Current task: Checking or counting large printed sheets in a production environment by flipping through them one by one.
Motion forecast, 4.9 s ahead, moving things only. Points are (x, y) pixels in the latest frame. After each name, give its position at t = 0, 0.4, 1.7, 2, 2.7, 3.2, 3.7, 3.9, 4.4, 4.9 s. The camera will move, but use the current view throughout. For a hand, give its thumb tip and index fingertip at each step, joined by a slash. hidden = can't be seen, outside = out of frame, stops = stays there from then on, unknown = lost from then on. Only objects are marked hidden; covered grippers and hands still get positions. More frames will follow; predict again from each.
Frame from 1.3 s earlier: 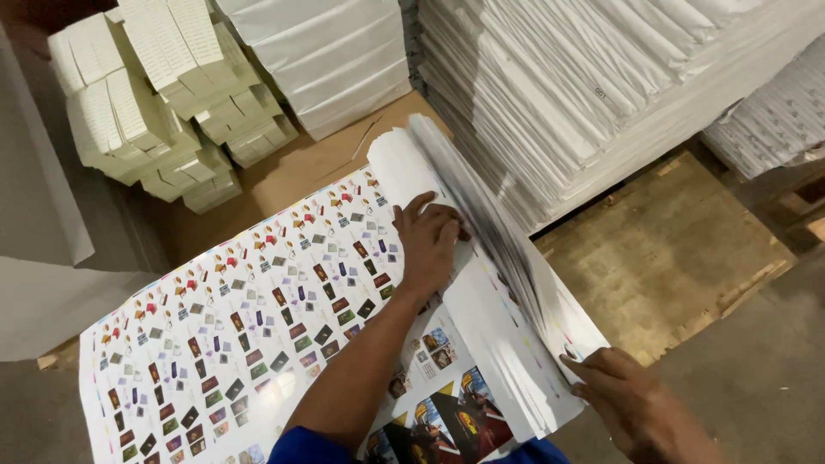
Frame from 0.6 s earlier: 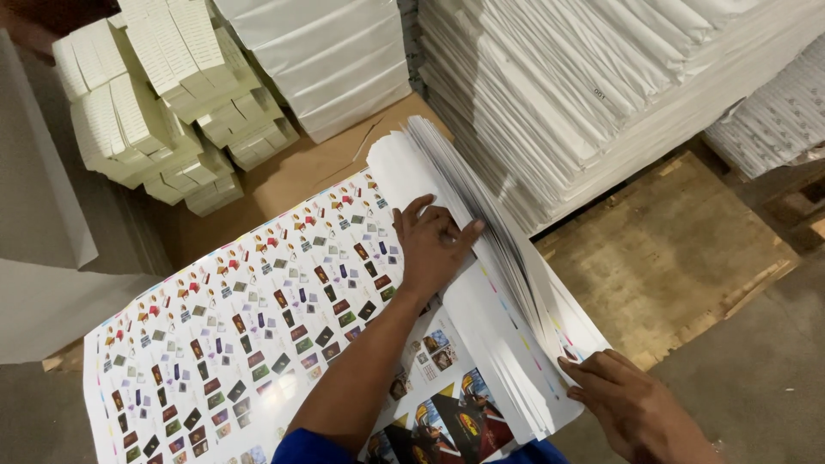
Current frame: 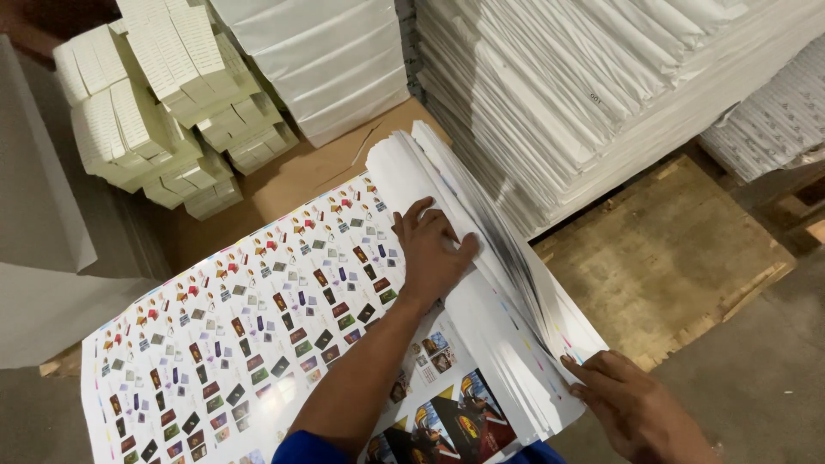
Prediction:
left hand: (472, 240)/(452, 249) (459, 235)/(464, 240) (474, 231)/(450, 248) (465, 239)/(459, 206) (466, 221)/(447, 249) (474, 228)/(447, 253) (475, 229)/(447, 252) (473, 229)/(448, 249) (462, 232)/(446, 245) (467, 236)/(463, 230)
right hand: (583, 393)/(564, 368) (586, 382)/(572, 364) (577, 394)/(556, 365) (580, 394)/(558, 363) (576, 399)/(557, 386) (577, 401)/(556, 381) (580, 398)/(557, 375) (579, 397)/(558, 371) (593, 379)/(580, 352) (546, 443)/(553, 340)

